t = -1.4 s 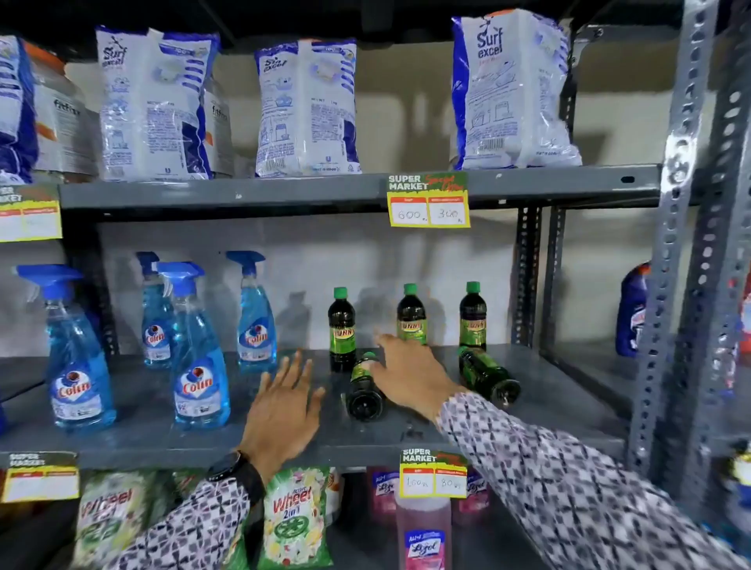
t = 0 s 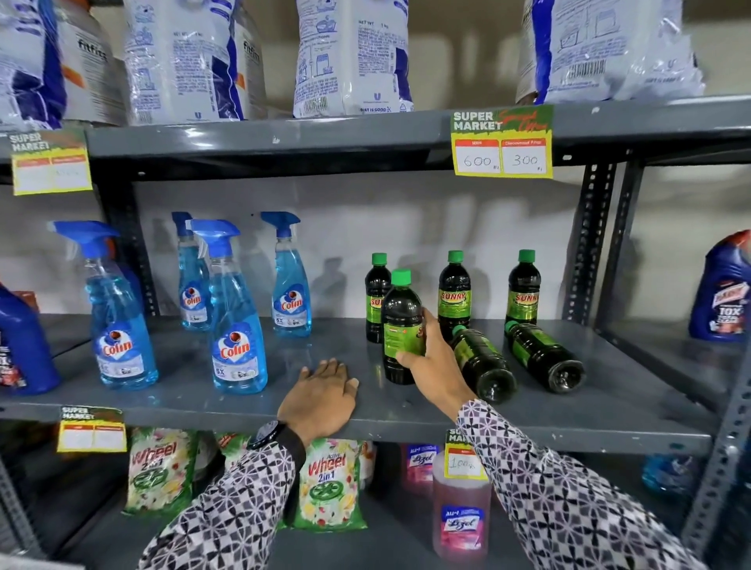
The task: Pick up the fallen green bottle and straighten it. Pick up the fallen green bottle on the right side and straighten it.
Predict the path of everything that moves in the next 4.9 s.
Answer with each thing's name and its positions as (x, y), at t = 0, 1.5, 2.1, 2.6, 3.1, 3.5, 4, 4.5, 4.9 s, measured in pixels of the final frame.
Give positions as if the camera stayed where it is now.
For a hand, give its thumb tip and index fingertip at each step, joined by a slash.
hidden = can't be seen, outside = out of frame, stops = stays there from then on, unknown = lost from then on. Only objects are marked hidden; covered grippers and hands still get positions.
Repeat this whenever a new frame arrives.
dark green Sunny bottle: (402, 330) (386, 347) stops
dark green Sunny bottle: (482, 365) (482, 365) (482, 365) (479, 367) (463, 347) (453, 328) stops
right hand: (399, 356)/(415, 308) (372, 397)/(392, 351) (370, 405)/(389, 352) (466, 350)/(488, 343) (441, 340)/(462, 340) (431, 351)/(459, 323) (446, 360)/(453, 317) (426, 362)/(451, 318) (425, 360)/(459, 317)

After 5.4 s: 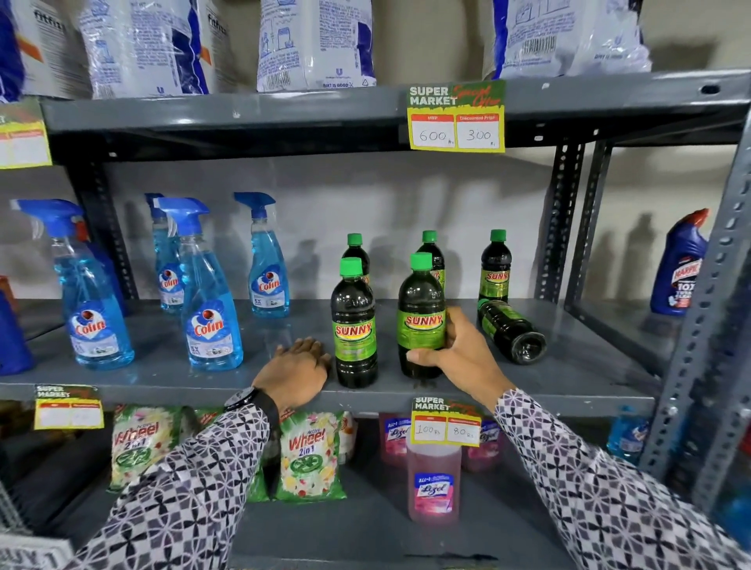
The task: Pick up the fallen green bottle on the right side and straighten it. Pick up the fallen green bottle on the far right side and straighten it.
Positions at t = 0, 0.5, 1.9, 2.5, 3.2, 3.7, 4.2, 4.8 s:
dark green Sunny bottle: (510, 330) (510, 330) (483, 283) (481, 301) (483, 298) (503, 319) (509, 324) (510, 324)
left hand: (325, 356)/(321, 342) (324, 356)/(319, 344) (325, 358)/(322, 344) (323, 357)/(319, 344) (325, 357)/(321, 341) (323, 358)/(321, 341) (325, 363)/(321, 345) (330, 346)/(326, 323)
right hand: (409, 359)/(425, 319) (416, 368)/(432, 325) (467, 296)/(491, 285) (470, 324)/(489, 293) (460, 332)/(492, 300) (483, 362)/(508, 325) (489, 369)/(517, 330) (400, 376)/(399, 345)

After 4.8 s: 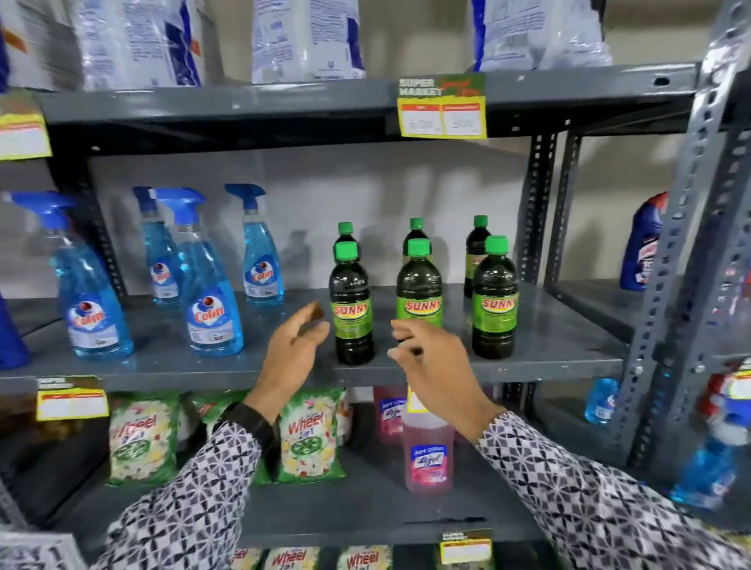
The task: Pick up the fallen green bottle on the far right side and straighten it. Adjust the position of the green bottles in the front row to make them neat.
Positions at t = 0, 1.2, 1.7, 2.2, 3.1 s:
dark green Sunny bottle: (419, 300) (419, 300) (424, 302) (435, 303) (440, 305)
dark green Sunny bottle: (494, 301) (494, 301) (494, 301) (494, 301) (519, 297)
left hand: (326, 327)/(321, 306) (327, 336)/(334, 319) (413, 337)/(402, 293) (427, 341)/(413, 300) (516, 329)/(508, 300)
right hand: (393, 349)/(392, 322) (415, 338)/(419, 318) (431, 346)/(438, 314) (441, 349)/(446, 312) (528, 330)/(531, 299)

